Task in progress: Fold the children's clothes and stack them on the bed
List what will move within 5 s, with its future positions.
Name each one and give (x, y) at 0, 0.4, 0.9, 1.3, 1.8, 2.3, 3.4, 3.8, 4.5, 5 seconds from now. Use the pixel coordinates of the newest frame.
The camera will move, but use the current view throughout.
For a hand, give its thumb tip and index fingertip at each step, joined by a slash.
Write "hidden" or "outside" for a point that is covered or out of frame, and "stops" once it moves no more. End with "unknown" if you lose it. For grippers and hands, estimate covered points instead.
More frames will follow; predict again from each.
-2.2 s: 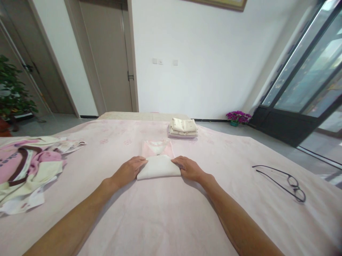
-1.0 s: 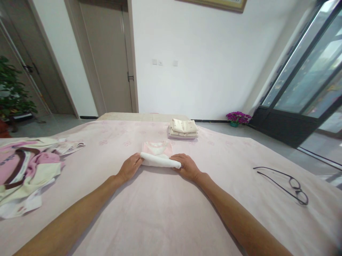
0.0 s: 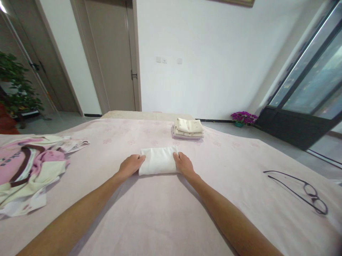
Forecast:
white and pale pink child's top: (159, 161) (160, 162) (160, 162) (161, 156) (161, 167) (163, 169) (159, 159) (155, 166) (157, 175) (165, 163)
left hand: (145, 156)/(141, 165) (145, 155)/(140, 156) (147, 156)/(142, 156) (140, 159)/(143, 158) (145, 157)/(151, 157) (160, 175)/(163, 162) (150, 173)/(150, 154) (146, 160)/(147, 154) (140, 146)/(151, 148) (156, 165)/(157, 164)
right hand: (175, 153)/(176, 161) (175, 155)/(179, 152) (178, 161)/(179, 160) (182, 161)/(175, 153) (187, 152)/(180, 146) (169, 169)/(167, 157) (174, 160)/(169, 156) (169, 167)/(163, 157) (162, 161)/(158, 157) (173, 156)/(170, 153)

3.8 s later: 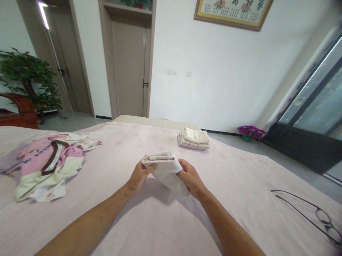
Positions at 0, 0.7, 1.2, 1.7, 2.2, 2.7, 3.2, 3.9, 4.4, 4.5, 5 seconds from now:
white and pale pink child's top: (166, 171) (167, 178) (173, 169) (181, 155) (204, 121) (200, 131) stops
left hand: (157, 164)/(157, 159) (154, 151)/(162, 154) (165, 170)/(165, 169) (152, 163)/(151, 159) (152, 166)/(153, 160) (151, 167)/(153, 160) (151, 166)/(153, 160) (150, 171)/(153, 161) (126, 176)/(132, 170) (118, 173)/(124, 169) (100, 166)/(105, 163)
right hand: (177, 173)/(171, 164) (172, 167)/(167, 163) (180, 163)/(177, 161) (186, 156)/(188, 151) (204, 124)/(205, 121) (199, 132)/(201, 129) (197, 139)/(198, 136) (196, 177)/(196, 169) (207, 189)/(208, 182) (208, 188)/(210, 182) (214, 189)/(215, 184)

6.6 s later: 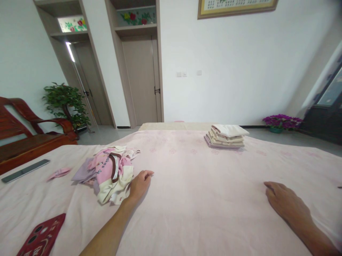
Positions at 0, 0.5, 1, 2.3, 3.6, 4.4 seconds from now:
pink shirt with cream sleeves and brown collar: (112, 171) (112, 171) (112, 171) (112, 171) (183, 164) (206, 198)
left hand: (148, 177)/(153, 174) (148, 177)/(153, 174) (149, 178)/(154, 176) (147, 173)/(148, 167) (200, 165)/(197, 162) (196, 184)/(201, 177)
right hand: (269, 189)/(266, 185) (270, 188)/(266, 184) (268, 187)/(264, 183) (235, 174)/(230, 169) (235, 174)/(229, 169) (235, 189)/(220, 183)

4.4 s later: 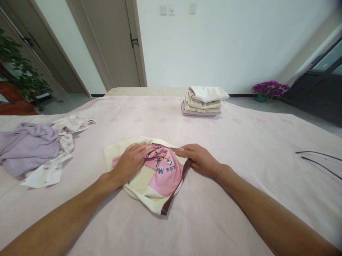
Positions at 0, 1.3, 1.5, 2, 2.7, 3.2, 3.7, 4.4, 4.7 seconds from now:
pink shirt with cream sleeves and brown collar: (155, 171) (155, 170) (155, 170) (155, 170) (155, 170) (155, 170) (152, 170) (170, 113) (169, 175)
left hand: (147, 157)/(156, 149) (146, 157)/(155, 149) (146, 157)/(156, 149) (147, 157)/(156, 149) (146, 156)/(156, 149) (145, 163)/(151, 157) (127, 179)/(133, 176) unknown
right hand: (191, 160)/(175, 154) (192, 156)/(177, 145) (192, 157)/(177, 145) (192, 157)/(177, 145) (191, 157)/(177, 147) (192, 156)/(177, 146) (179, 158)/(171, 148) (301, 26)/(279, 42) (208, 106)/(211, 111)

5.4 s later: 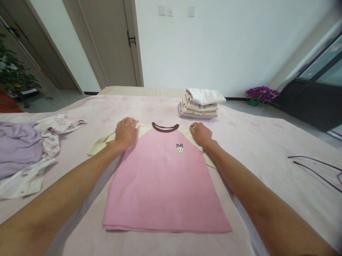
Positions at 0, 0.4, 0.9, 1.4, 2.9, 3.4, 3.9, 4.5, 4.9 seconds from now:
left hand: (138, 128)/(139, 123) (156, 139)/(155, 130) (156, 139)/(155, 130) (155, 139)/(155, 130) (155, 139)/(155, 130) (155, 139)/(155, 130) (155, 138)/(155, 130) (148, 130)/(150, 127) (134, 127)/(133, 125)
right hand: (192, 127)/(191, 127) (192, 128)/(191, 128) (193, 128)/(191, 127) (193, 128)/(191, 127) (194, 131)/(194, 129) (214, 133)/(209, 135) (228, 136)/(228, 134) (182, 126)/(183, 127) (181, 123)/(182, 123)

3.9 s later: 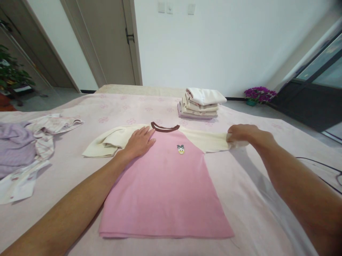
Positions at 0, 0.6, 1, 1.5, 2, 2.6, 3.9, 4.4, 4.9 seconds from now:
pink shirt with cream sleeves and brown collar: (165, 181) (164, 181) (163, 178) (162, 174) (162, 173) stops
left hand: (154, 139)/(154, 130) (147, 131)/(149, 127) (132, 127)/(132, 125) (142, 127)/(143, 122) (149, 133)/(148, 127) (149, 134)/(148, 126) (141, 133)/(144, 130) (103, 143)/(94, 144) unknown
right hand: (229, 136)/(228, 135) (182, 126)/(183, 127) (181, 123)/(182, 123) (198, 125)/(197, 124) unknown

